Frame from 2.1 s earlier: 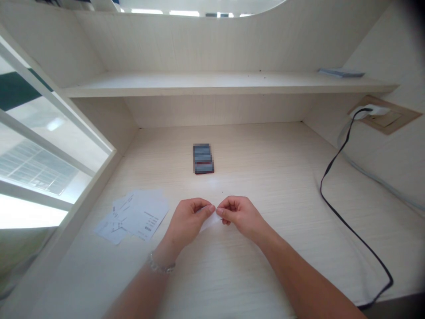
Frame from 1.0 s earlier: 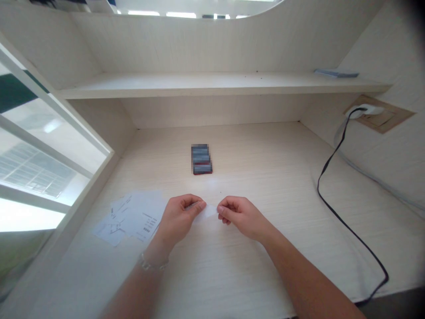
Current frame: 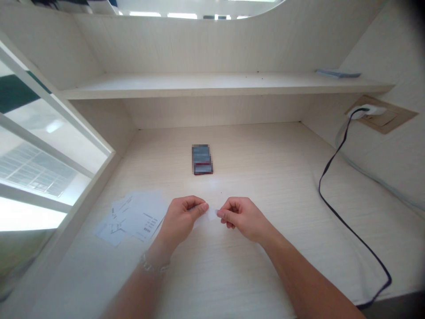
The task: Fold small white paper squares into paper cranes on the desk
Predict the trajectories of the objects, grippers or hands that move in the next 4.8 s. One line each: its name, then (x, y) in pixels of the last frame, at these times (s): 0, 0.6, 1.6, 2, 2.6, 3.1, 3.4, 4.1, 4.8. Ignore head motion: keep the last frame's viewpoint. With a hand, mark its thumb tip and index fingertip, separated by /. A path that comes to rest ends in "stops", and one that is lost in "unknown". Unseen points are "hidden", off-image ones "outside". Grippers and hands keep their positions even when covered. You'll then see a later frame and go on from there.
small white printed paper square: (211, 214) (208, 219) (213, 213) (214, 214) (213, 221) (223, 218) (217, 218) (217, 206) (211, 218)
left hand: (208, 205)/(208, 210) (210, 201)/(213, 213) (207, 205)/(207, 209) (207, 205)/(207, 209) (214, 211)/(218, 215) (205, 212)/(207, 215) (216, 208)/(217, 211) (212, 207)/(212, 207) (209, 208)/(213, 206)
right hand: (218, 212)/(222, 218) (218, 212)/(219, 217) (223, 208)/(221, 210) (226, 215)/(225, 218) (222, 208)/(222, 213) (235, 203)/(236, 208) (227, 202)/(225, 200) (231, 192)/(224, 197) (221, 214)/(215, 206)

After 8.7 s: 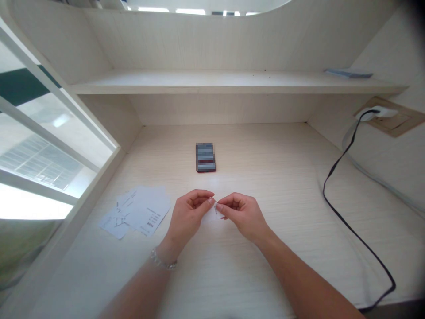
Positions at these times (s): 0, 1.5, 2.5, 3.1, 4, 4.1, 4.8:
left hand: (214, 201)/(214, 196) (217, 204)/(214, 197) (224, 210)/(223, 203) (223, 215)/(219, 202) (222, 216)/(218, 201) (221, 215)/(217, 200) (218, 211)/(215, 200)
right hand: (219, 206)/(219, 207) (218, 209)/(219, 208) (223, 201)/(224, 200) (223, 201)/(221, 204) (221, 205)/(222, 210) (221, 204)/(223, 210) (224, 206)/(224, 215)

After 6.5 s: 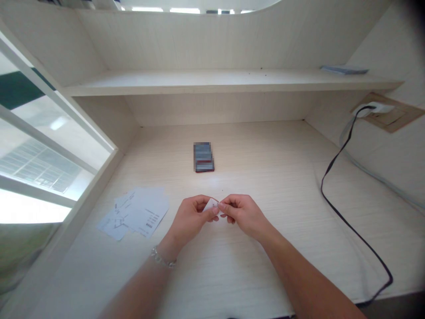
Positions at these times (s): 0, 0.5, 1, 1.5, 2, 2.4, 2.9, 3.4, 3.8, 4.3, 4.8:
small white printed paper square: (212, 206) (204, 199) (210, 203) (213, 211) (214, 213) (217, 218) (204, 203) (215, 209) (213, 200) (221, 219) (224, 214)
left hand: (220, 208)/(220, 208) (211, 200)/(210, 200) (214, 203)/(213, 202) (216, 201)/(216, 205) (215, 203)/(215, 206) (218, 207)/(218, 211) (202, 194)/(201, 197) (213, 200)/(212, 204) (208, 194)/(207, 195) (214, 211)/(217, 215) (218, 206)/(220, 209)
right hand: (220, 206)/(220, 212) (229, 194)/(226, 197) (222, 202)/(225, 212) (219, 205)/(220, 211) (219, 207)/(217, 211) (220, 210)/(221, 215) (230, 204)/(230, 207) (227, 211)/(224, 213) (224, 200)/(223, 199) (224, 203)/(225, 206) (229, 199)/(229, 202)

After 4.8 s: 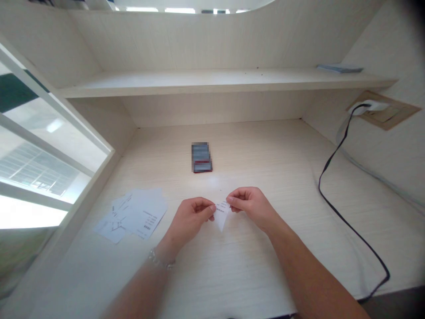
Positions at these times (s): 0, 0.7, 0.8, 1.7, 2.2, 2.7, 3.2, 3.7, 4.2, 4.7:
small white printed paper square: (222, 214) (216, 200) (215, 200) (215, 203) (216, 205) (216, 204) (220, 204) (222, 208) (222, 209) (221, 213)
left hand: (216, 207)/(218, 209) (215, 206)/(215, 208) (217, 207)/(217, 210) (215, 207)/(216, 207) (215, 209)/(217, 208) (216, 209)/(218, 204) (211, 203)/(215, 200) stops
right hand: (227, 199)/(227, 202) (222, 199)/(220, 202) (222, 200)/(218, 202) (224, 202)/(219, 203) (223, 208)/(217, 206) (219, 207)/(216, 205) (219, 205)/(217, 205) (217, 209)/(218, 205) (221, 206)/(216, 202) (224, 207)/(214, 203)

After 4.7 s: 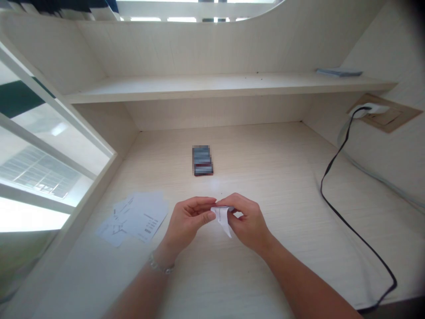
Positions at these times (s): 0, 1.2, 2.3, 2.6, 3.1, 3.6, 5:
small white printed paper square: (222, 217) (225, 213) (217, 206) (218, 205) (217, 206) (218, 208) (219, 210)
left hand: (217, 216)/(215, 202) (217, 216)/(216, 209) (215, 208)/(214, 201) (218, 212)/(214, 206) (216, 208)/(214, 202) (216, 210)/(216, 201) (214, 205)/(214, 210)
right hand: (225, 210)/(215, 206) (219, 211)/(218, 208) (221, 205)/(220, 193) (223, 202)/(223, 195) (221, 203)/(219, 197) (221, 204)/(219, 196) (222, 200)/(221, 199)

